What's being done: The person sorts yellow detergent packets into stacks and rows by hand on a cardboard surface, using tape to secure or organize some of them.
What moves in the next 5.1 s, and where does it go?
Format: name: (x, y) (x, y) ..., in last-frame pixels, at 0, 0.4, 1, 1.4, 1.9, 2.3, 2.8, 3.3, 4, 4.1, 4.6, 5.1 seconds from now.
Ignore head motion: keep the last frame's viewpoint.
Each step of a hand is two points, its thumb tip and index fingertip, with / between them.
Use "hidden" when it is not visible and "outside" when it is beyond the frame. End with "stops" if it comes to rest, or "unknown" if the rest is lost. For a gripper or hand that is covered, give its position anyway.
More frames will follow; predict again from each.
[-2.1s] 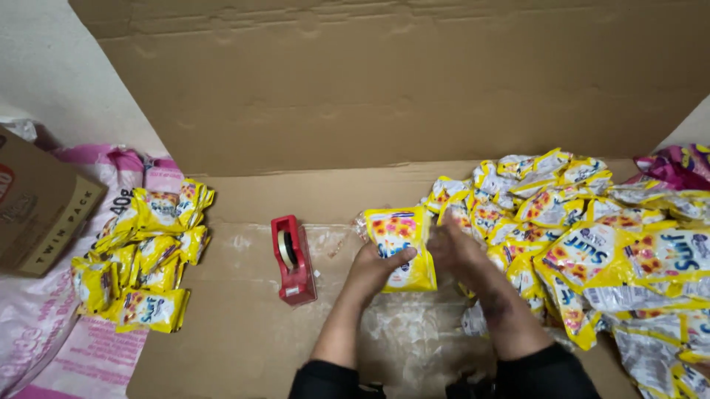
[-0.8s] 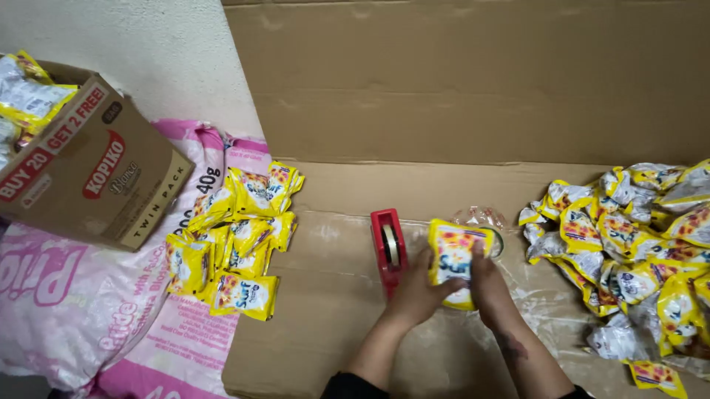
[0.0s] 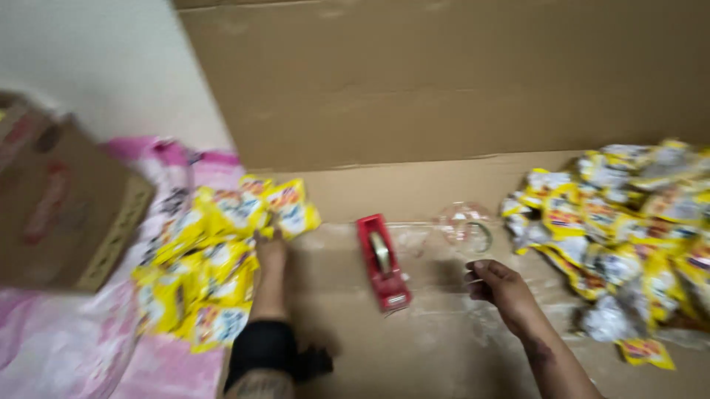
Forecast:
folded bundle of yellow Surf packets: (290, 208) (298, 221) stops
strip of yellow Surf packets: hidden hidden outside (685, 254) (671, 253) (593, 243) (555, 258) (516, 265) (526, 287) (531, 278) (514, 265) (544, 277)
left hand: (280, 228)/(265, 227) (372, 251)/(368, 232) (437, 317)/(433, 315) (436, 315)/(430, 314) (440, 315)/(433, 314) (456, 300)/(450, 297) (504, 342)/(508, 305) (490, 279)/(489, 259) (465, 240)/(457, 255) (463, 248)/(474, 280) (503, 223)/(504, 215) (539, 221)/(537, 220)
right hand: (481, 265)/(470, 267) (538, 254)/(530, 254) (680, 245)/outside (690, 250)/outside (667, 237)/(677, 211) (601, 249)/(587, 200) (554, 227)/(545, 185) (538, 244)/(526, 236) (529, 262)/(513, 255) (539, 257)/(521, 243) (548, 303)/(520, 278) (566, 231)/(552, 232)

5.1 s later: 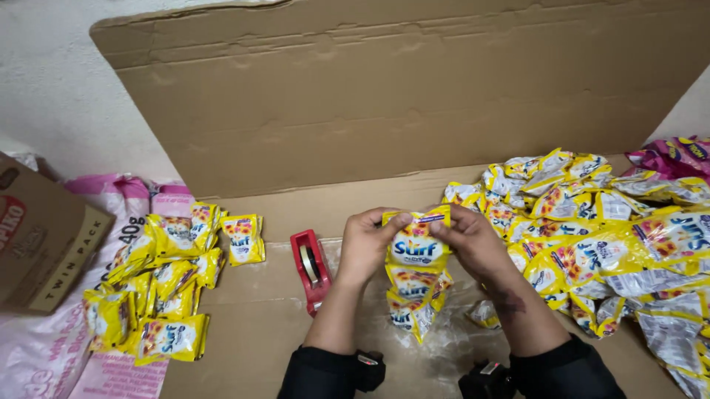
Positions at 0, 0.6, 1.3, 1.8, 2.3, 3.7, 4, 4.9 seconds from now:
strip of yellow Surf packets: (417, 266) (415, 259) (421, 263) (426, 242) (430, 205) (436, 238) (440, 239) (405, 248)
left hand: (407, 218)/(410, 217) (406, 232)/(412, 225) (403, 232)/(405, 218) (411, 206)/(411, 200) (431, 236)/(425, 208) (416, 238)/(421, 227) (427, 249)/(409, 224) (394, 209)/(383, 190)
right hand: (432, 224)/(425, 227) (434, 233)/(428, 235) (439, 232)/(442, 221) (422, 248)/(421, 225) (448, 179)/(443, 173) (456, 199)/(464, 192) (462, 190)/(468, 189) (438, 248)/(436, 193)

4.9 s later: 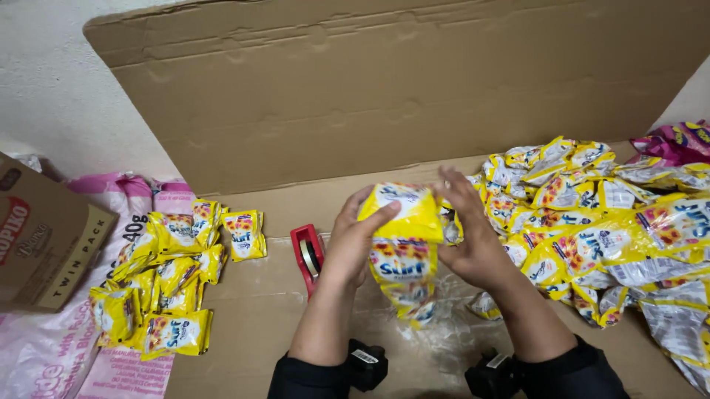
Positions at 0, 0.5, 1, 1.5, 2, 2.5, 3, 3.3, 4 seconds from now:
strip of yellow Surf packets: (403, 244) (410, 272) (427, 252) (427, 252) (405, 272) (424, 245) (427, 245) (428, 242) (438, 223)
left hand: (392, 205)/(381, 185) (396, 232)/(393, 217) (414, 259)/(418, 251) (424, 264)/(387, 221) (393, 237)/(404, 232) (417, 265)/(415, 237) (430, 262)/(411, 226) (427, 255)/(403, 226) (384, 253)/(368, 229)
right hand: (437, 244)/(433, 189) (428, 241)/(415, 224) (442, 222)/(433, 212) (442, 216)/(425, 216) (421, 265)/(404, 229) (439, 222)/(440, 203) (440, 221)/(436, 206) (437, 219)/(431, 206) (476, 198)/(471, 193)

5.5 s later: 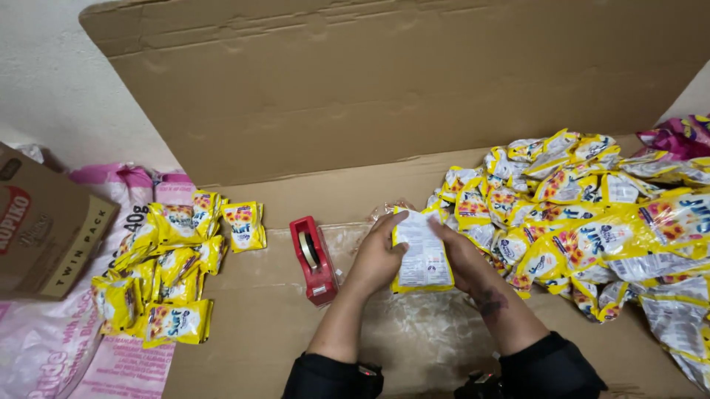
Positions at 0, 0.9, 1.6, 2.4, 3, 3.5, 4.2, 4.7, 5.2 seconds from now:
strip of yellow Surf packets: (420, 252) (426, 233) (394, 273) (360, 308) (352, 314) (350, 311) (332, 310) (338, 315) (337, 323)
left hand: (407, 247)/(406, 215) (426, 251)/(421, 215) (389, 261)/(380, 262) (345, 295)/(350, 298) (327, 278)/(329, 278) (334, 292)/(330, 300) (330, 314)/(322, 320) (321, 314)/(329, 316) (329, 335)/(328, 315)
right hand: (435, 220)/(409, 226) (455, 219)/(431, 229) (411, 262)/(396, 258) (371, 292)/(361, 295) (357, 305)/(350, 303) (352, 302)/(345, 298) (339, 305)/(332, 298) (346, 307)/(339, 302) (350, 325)/(343, 310)

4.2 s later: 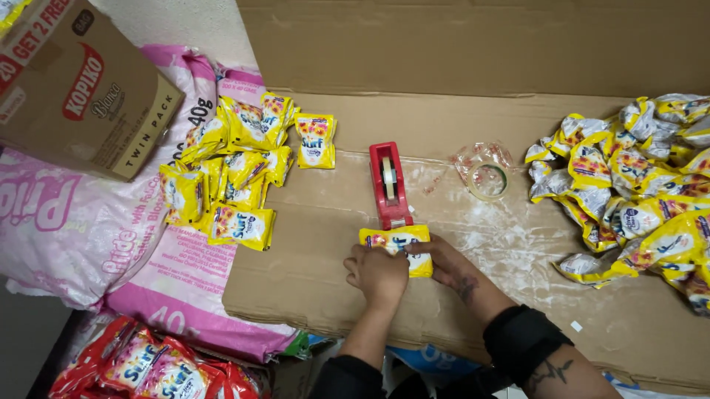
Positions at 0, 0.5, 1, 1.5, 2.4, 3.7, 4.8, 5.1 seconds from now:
strip of yellow Surf packets: (399, 250) (400, 256) (400, 264) (403, 265) (407, 266) (403, 271) (403, 261) (401, 268)
left hand: (400, 255)/(388, 259) (384, 252)/(387, 255) (392, 275)/(389, 254) (389, 283)/(383, 251) (399, 281)/(384, 265) (379, 244)/(402, 258) (395, 271)/(393, 251) (393, 287)/(389, 258)
right hand: (407, 247)/(397, 238) (413, 251)/(402, 244) (416, 270)/(406, 253) (422, 276)/(418, 255) (416, 249)/(405, 251) (419, 288)/(406, 251) (418, 264)/(410, 247) (416, 277)/(407, 252)

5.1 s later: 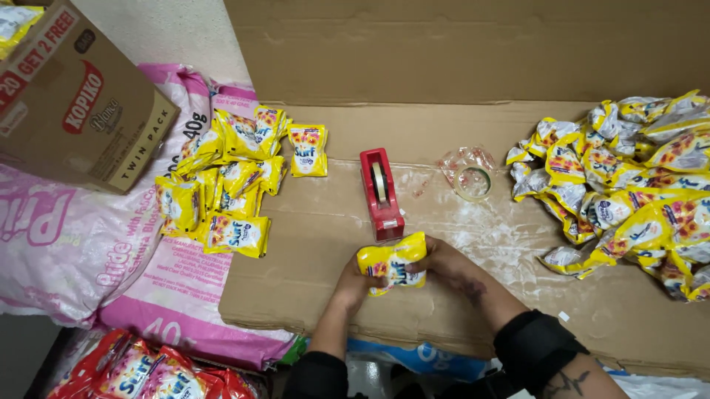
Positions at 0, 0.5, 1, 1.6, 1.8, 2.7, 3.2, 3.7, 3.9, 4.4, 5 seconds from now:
strip of yellow Surf packets: (393, 263) (393, 266) (401, 261) (406, 270) (410, 268) (432, 249) (561, 180) (545, 207) (542, 207) (543, 196) (500, 181)
left hand: (386, 282)/(381, 255) (372, 250)/(389, 262) (391, 265)/(380, 238) (395, 233)/(398, 235) (397, 230)/(400, 233) (418, 222)/(424, 219) (503, 161)/(510, 160) (527, 200)/(532, 196) (533, 205)/(538, 198) (545, 167)/(519, 132) (490, 163)/(471, 178)
right hand: (406, 269)/(397, 247) (408, 276)/(402, 253) (413, 234)/(396, 241) (417, 283)/(404, 250) (418, 286)/(400, 250) (452, 265)/(436, 231) (647, 164)/(597, 105) (539, 188)/(508, 173) (532, 195)/(511, 171) (562, 156)/(521, 160) (523, 161)/(510, 157)

